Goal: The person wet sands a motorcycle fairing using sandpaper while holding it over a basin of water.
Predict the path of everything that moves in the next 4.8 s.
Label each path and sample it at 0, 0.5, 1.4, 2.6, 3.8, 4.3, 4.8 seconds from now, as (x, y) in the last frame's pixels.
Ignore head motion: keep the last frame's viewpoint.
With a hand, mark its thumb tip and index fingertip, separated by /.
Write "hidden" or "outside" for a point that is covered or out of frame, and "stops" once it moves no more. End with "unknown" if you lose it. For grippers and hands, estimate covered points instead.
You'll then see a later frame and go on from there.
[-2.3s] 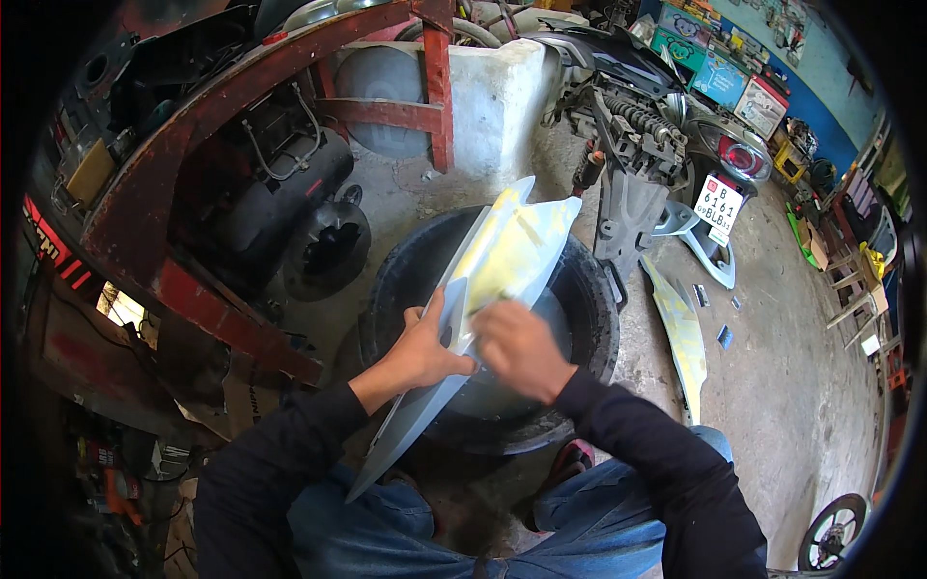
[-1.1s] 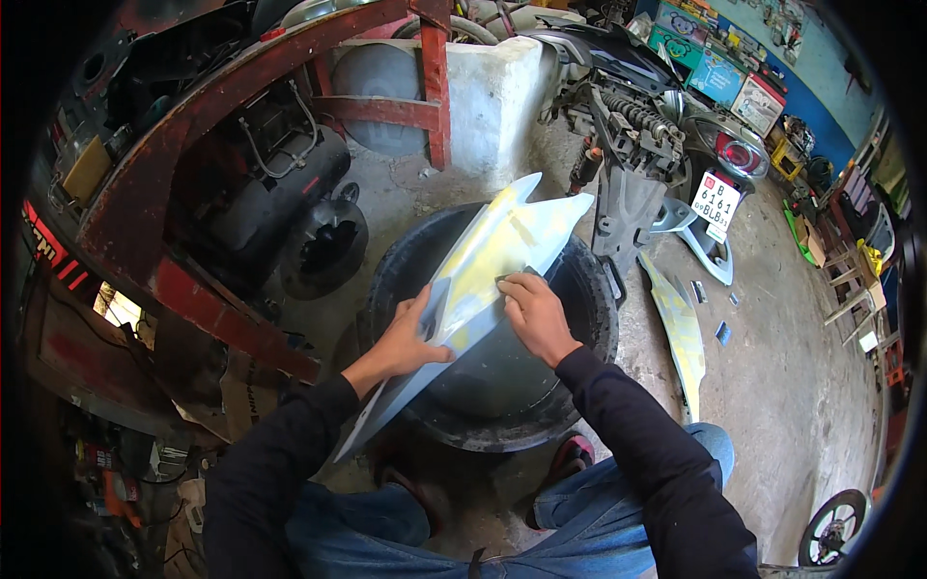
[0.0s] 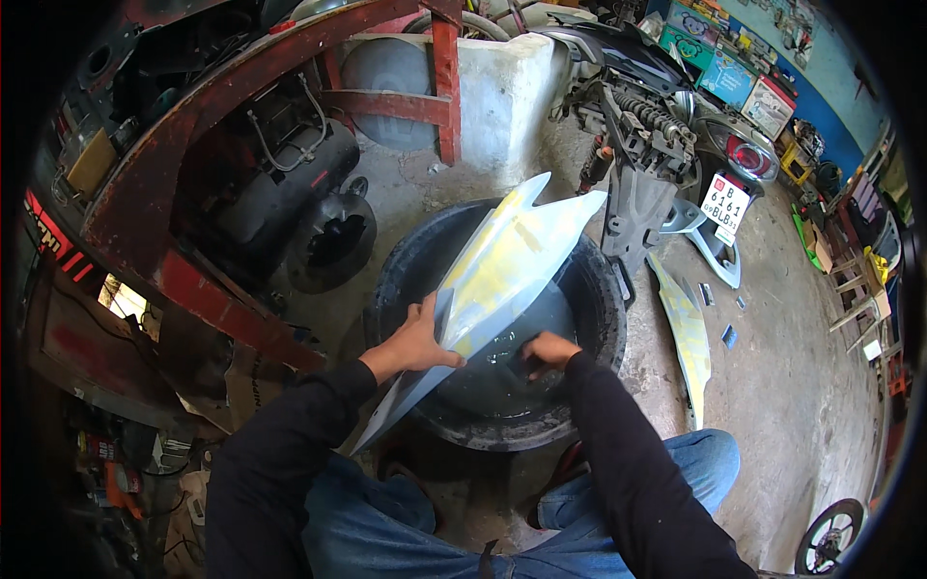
small piece of dark sandpaper: hidden (514, 300) (527, 288) (539, 284) (513, 305) (500, 316) (501, 312)
left hand: (461, 363)/(430, 289) (484, 373)/(448, 297) (479, 374)/(446, 303) stops
right hand: (523, 355)/(519, 356) (516, 326)/(507, 309) (528, 312)/(518, 296) (531, 307)/(525, 292) (518, 323)/(507, 313) (503, 340)/(494, 329) (505, 340)/(494, 325)

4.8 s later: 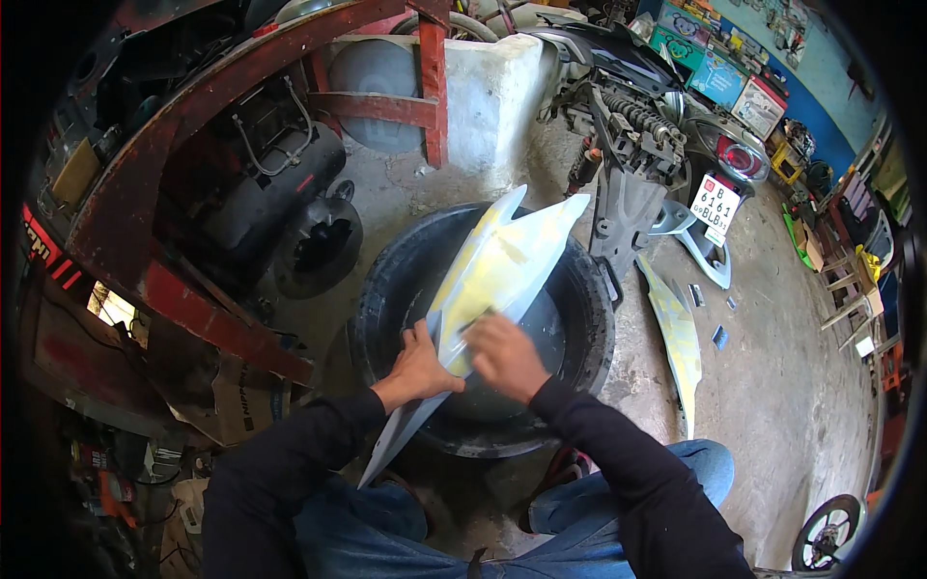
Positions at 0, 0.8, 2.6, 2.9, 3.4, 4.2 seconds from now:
right hand: (481, 348)/(470, 334) (486, 344)/(475, 330) (489, 334)/(482, 318) (487, 342)/(480, 329) (480, 349)/(471, 339) (492, 338)/(483, 325)

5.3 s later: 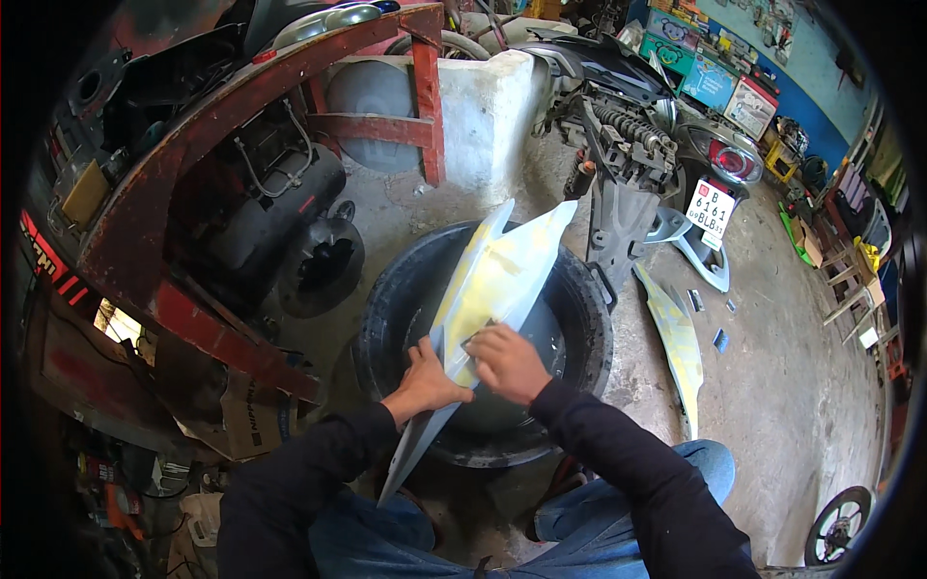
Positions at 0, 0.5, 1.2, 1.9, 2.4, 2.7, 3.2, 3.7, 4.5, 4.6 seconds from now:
small piece of dark sandpaper: (478, 331) (481, 330) (509, 302) (493, 319) (483, 327) (499, 311) (492, 320) (485, 325) hidden hidden
right hand: (484, 354)/(477, 344) (483, 357)/(474, 346) (502, 329)/(496, 316) (494, 341)/(490, 330) (484, 354)/(474, 346) (502, 332)/(496, 324) (491, 347)/(485, 338) (489, 349)/(481, 340) (533, 310)/(526, 286) (529, 322)/(518, 291)

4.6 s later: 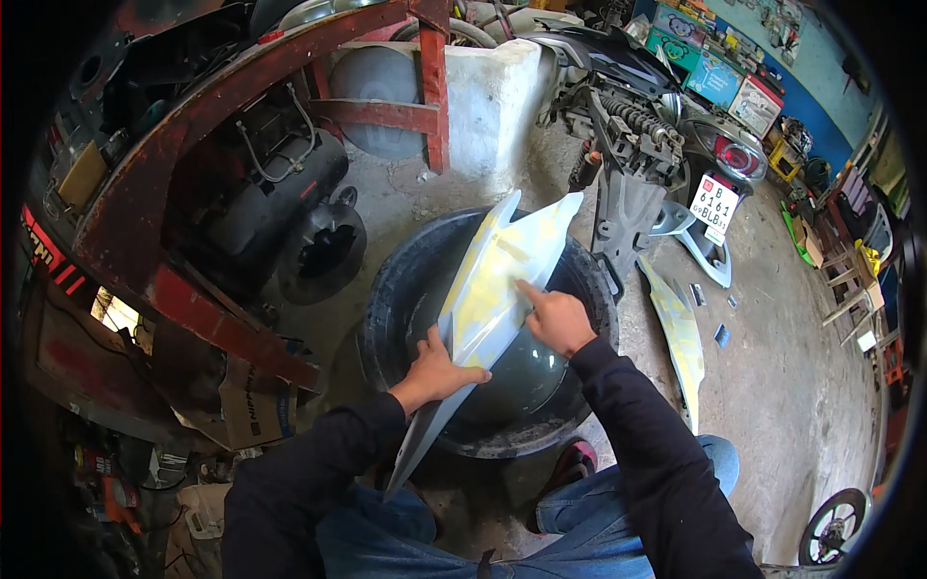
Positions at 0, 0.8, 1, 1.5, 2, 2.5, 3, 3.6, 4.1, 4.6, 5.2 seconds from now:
small piece of dark sandpaper: hidden hidden hidden hidden hidden (512, 292) (509, 292) (503, 298) (505, 292) (517, 276) (494, 275)
right hand: (534, 311)/(524, 279) (494, 369)/(471, 337) (512, 346)/(488, 318) (536, 328)/(538, 318) (526, 340)/(527, 342) (510, 321)/(503, 301) (508, 318)/(503, 303) (503, 321)/(499, 308) (506, 317)/(500, 304) (518, 296)/(512, 283) (496, 303)/(483, 281)

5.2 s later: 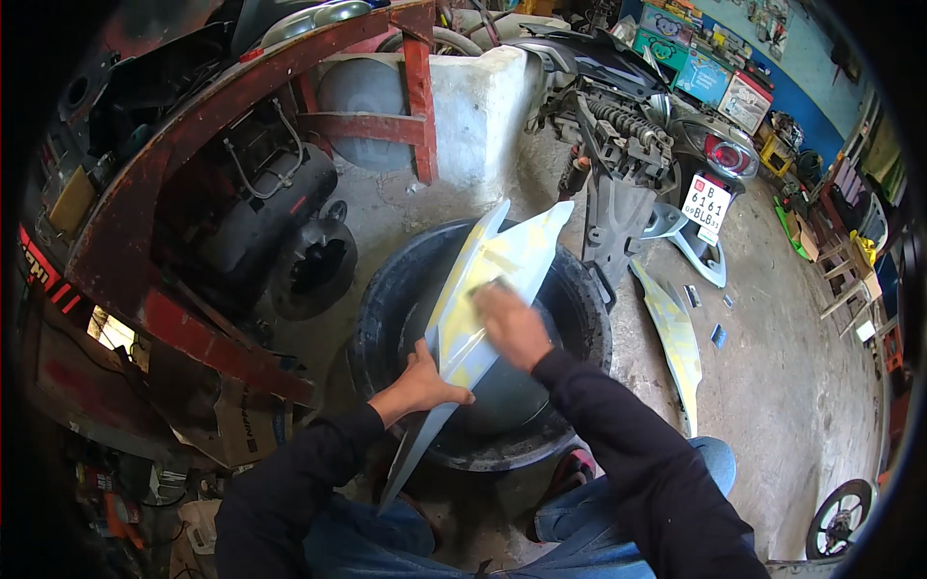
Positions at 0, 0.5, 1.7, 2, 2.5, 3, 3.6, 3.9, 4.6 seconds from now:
small piece of dark sandpaper: (485, 287) (492, 268) (508, 266) (505, 269) (496, 281) (474, 316) (474, 307) (493, 293) (458, 333)
right hand: (488, 315)/(475, 293) (493, 290)/(486, 267) (503, 291)/(496, 270) (500, 296)/(495, 273) (491, 310)/(484, 292) (491, 328)/(476, 306) (474, 336)/(466, 317) (490, 317)/(484, 301) (461, 359)/(453, 342)

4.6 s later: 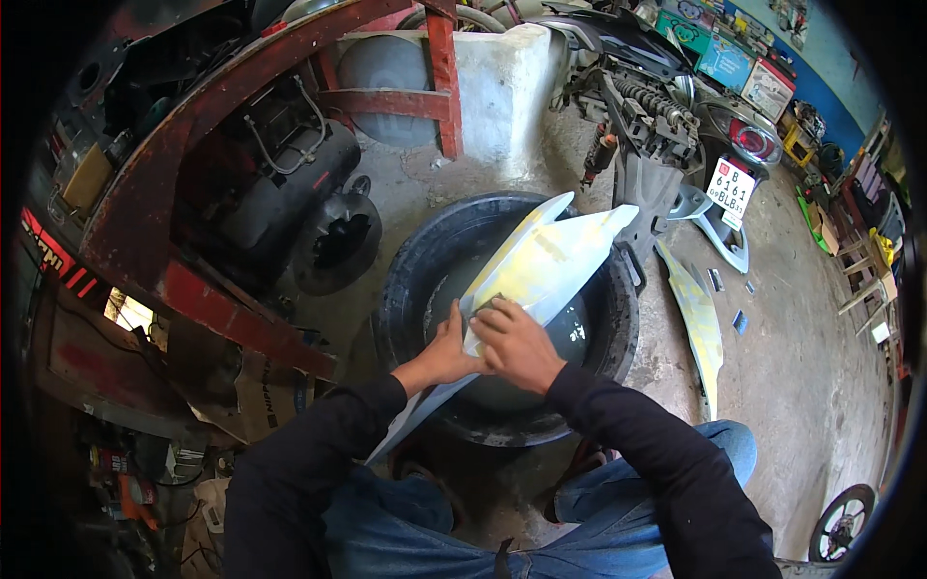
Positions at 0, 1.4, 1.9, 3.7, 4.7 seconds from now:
right hand: (488, 333)/(480, 315) (482, 344)/(472, 326) stops

